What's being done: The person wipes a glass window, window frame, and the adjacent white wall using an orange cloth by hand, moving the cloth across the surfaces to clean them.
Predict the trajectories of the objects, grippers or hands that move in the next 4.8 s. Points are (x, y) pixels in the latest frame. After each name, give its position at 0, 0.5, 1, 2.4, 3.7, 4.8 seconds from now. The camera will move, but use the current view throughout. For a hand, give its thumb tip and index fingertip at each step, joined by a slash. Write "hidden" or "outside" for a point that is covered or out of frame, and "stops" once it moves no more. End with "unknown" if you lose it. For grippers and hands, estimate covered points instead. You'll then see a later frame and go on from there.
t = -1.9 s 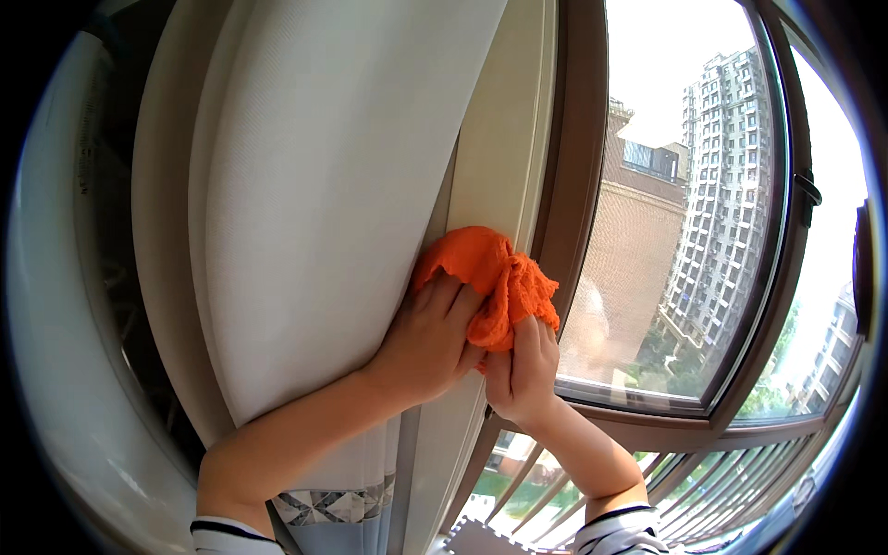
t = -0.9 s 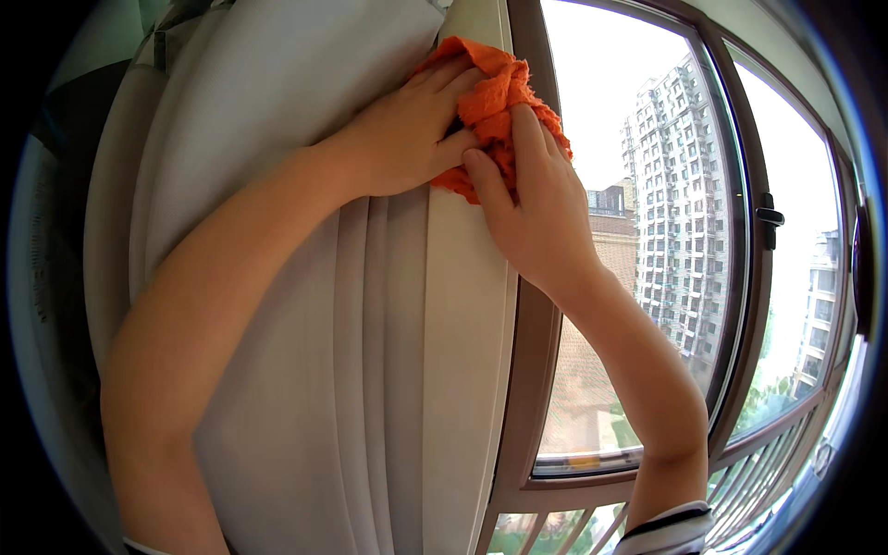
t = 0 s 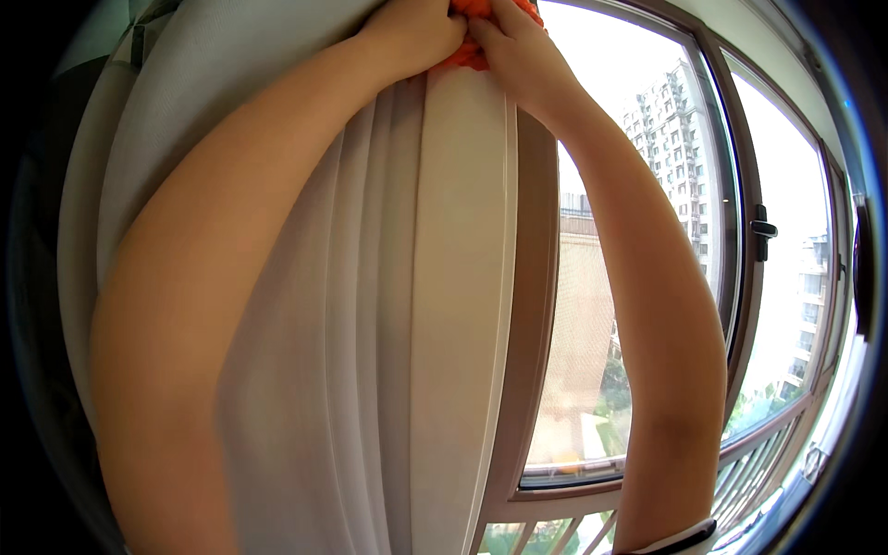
orange cleaning cloth: (479, 25) (506, 195) (470, 396) (445, 496) (449, 549) outside
left hand: (455, 21)/(457, 8) (463, 184)/(465, 150) (448, 445)/(457, 388) (424, 540)/(432, 510) outside/(438, 551) outside
right hand: (479, 25)/(478, 9) (494, 217)/(495, 177) (474, 451)/(479, 414) (453, 540)/(450, 522) outside outside

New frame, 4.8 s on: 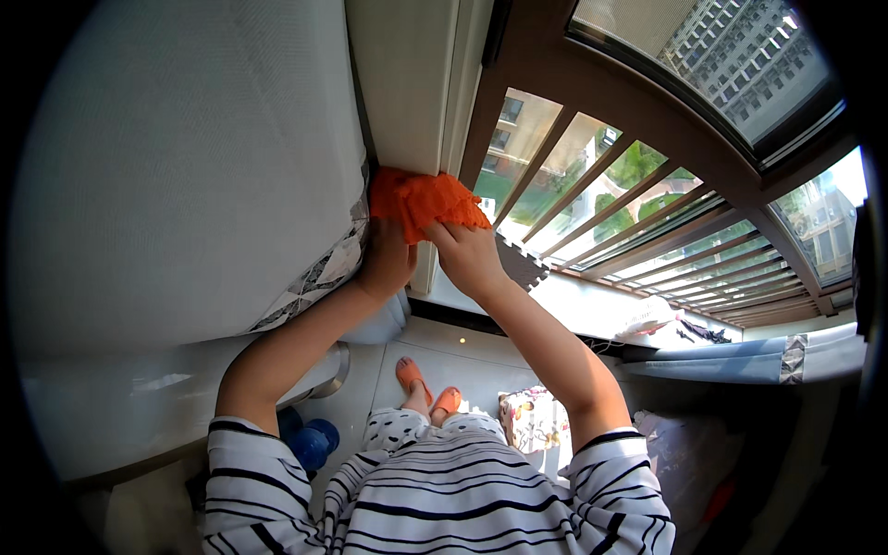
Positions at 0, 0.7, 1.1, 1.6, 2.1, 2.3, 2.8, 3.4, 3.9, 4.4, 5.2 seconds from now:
orange cleaning cloth: (426, 203) (426, 210) (424, 224) (425, 239) (425, 216) (423, 223) (428, 239) (426, 227) (426, 261) (427, 257) (424, 276)
left hand: (412, 232)/(416, 191) (409, 241)/(418, 206) (411, 252)/(415, 226) (415, 256)/(416, 245) (412, 233)/(419, 221) (412, 243)/(416, 231) (417, 256)/(419, 245) (414, 246)/(417, 234) (417, 275)/(419, 257) (419, 270)/(420, 256) (418, 286)/(421, 271)
right hand: (435, 239)/(420, 221) (431, 234)/(415, 222) (432, 249)/(425, 235) (431, 259)/(426, 249) (434, 238)/(429, 228) (429, 247)/(426, 235) (435, 263)/(428, 251) (434, 250)/(427, 240) (430, 277)/(423, 266) (432, 277)/(423, 267) (425, 286)/(419, 276)

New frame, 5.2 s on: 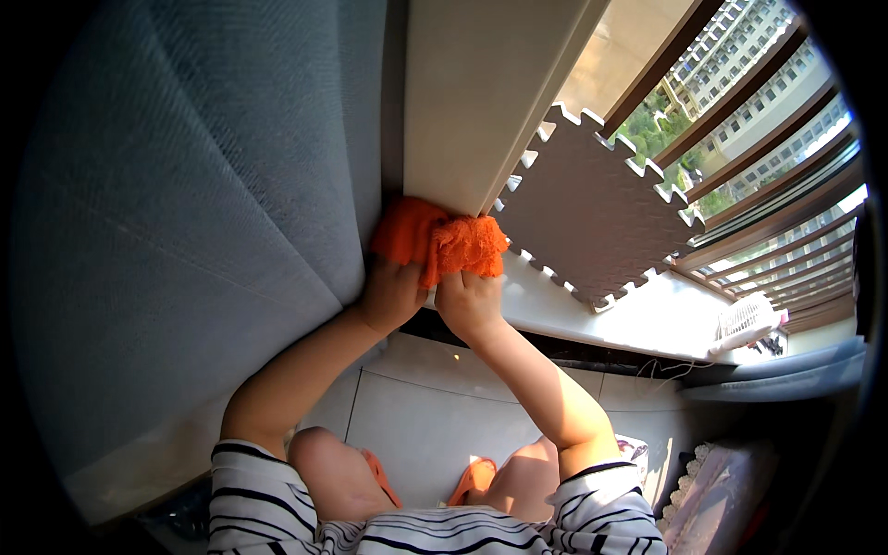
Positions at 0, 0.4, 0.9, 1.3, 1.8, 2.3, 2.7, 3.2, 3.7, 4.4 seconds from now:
orange cleaning cloth: (440, 241) (433, 276) (446, 209) (433, 264) (427, 292) (418, 298) (438, 300) (434, 305) (433, 302) (436, 269)
left hand: (424, 267)/(434, 227) (419, 299)/(423, 265) (416, 252)/(427, 200) (414, 287)/(425, 253) (410, 309)/(415, 286) (400, 318)/(403, 292) (417, 321)/(421, 303) (408, 320)/(415, 305) (400, 306)/(401, 284) (419, 274)/(414, 249)
right hand: (441, 266)/(428, 237) (440, 302)/(429, 274) (451, 257)/(436, 217) (442, 287)/(425, 264) (436, 315)/(426, 297) (417, 322)/(416, 294) (443, 323)/(437, 299) (432, 332)/(431, 307) (437, 330)/(432, 303) (450, 285)/(453, 264)

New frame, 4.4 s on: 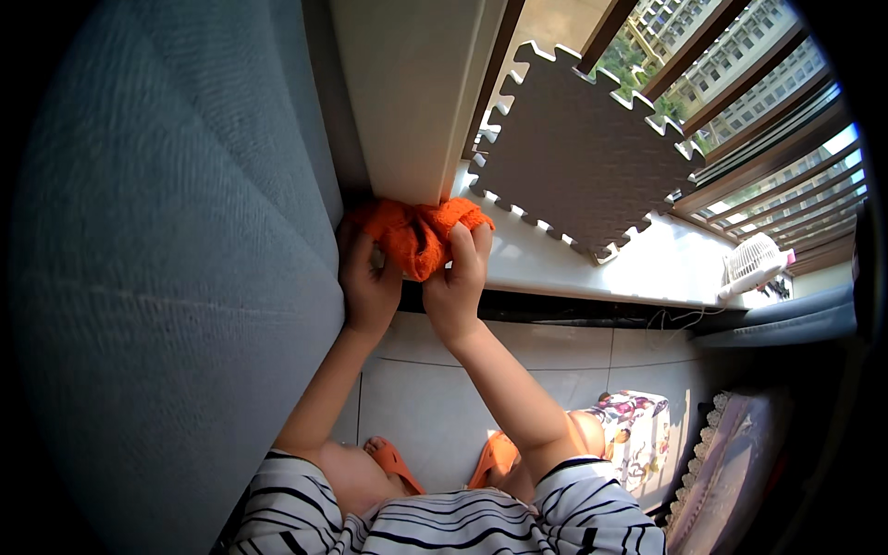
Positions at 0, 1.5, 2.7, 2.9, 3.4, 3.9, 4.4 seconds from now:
orange cleaning cloth: (418, 233) (407, 167) (425, 270) (450, 275) (460, 251) (492, 268) (470, 266)
left hand: (400, 241)/(391, 215) (379, 157)/(346, 107) (406, 289)/(408, 269) (429, 297)/(437, 271) (439, 300)/(445, 275) (470, 292)/(481, 272) (446, 297)/(455, 270)
right hand: (436, 249)/(436, 224) (453, 181)/(464, 152) (439, 292)/(436, 270) (461, 297)/(460, 274) (451, 280)/(450, 253) (501, 296)/(502, 272) (477, 293)/(474, 269)

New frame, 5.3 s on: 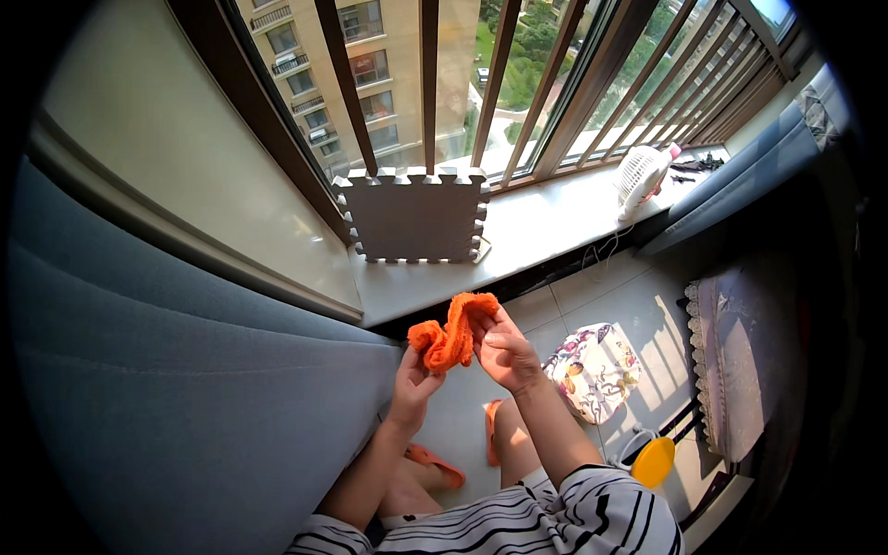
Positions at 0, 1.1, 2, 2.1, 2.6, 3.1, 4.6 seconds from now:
orange cleaning cloth: (452, 333) hidden (782, 513) (791, 486) (806, 349) (811, 302) (824, 206)

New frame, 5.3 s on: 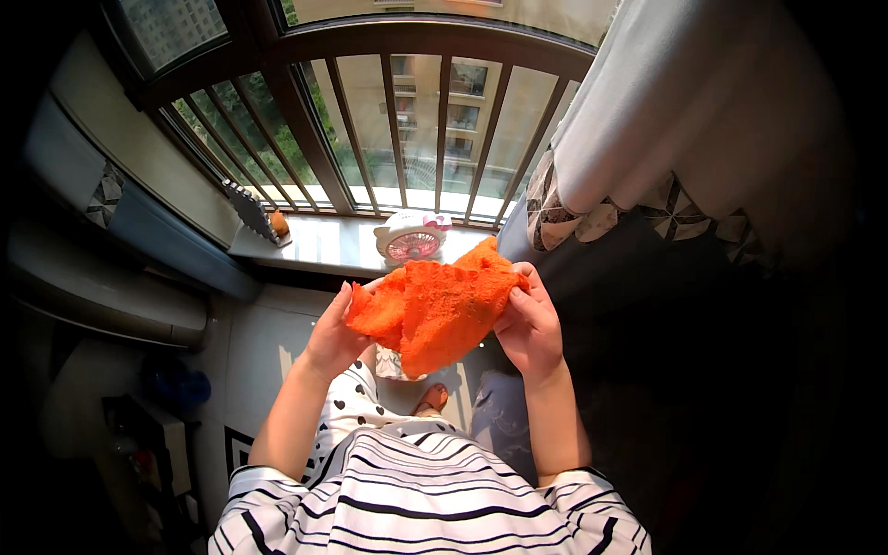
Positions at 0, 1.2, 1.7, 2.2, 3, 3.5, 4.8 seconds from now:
orange cleaning cloth: (437, 307) (337, 44) outside hidden hidden hidden hidden
left hand: (344, 279)/(393, 279) (268, 68)/(271, 68) outside outside unknown
right hand: (517, 290)/(512, 275) (450, 36)/(434, 11) outside unknown

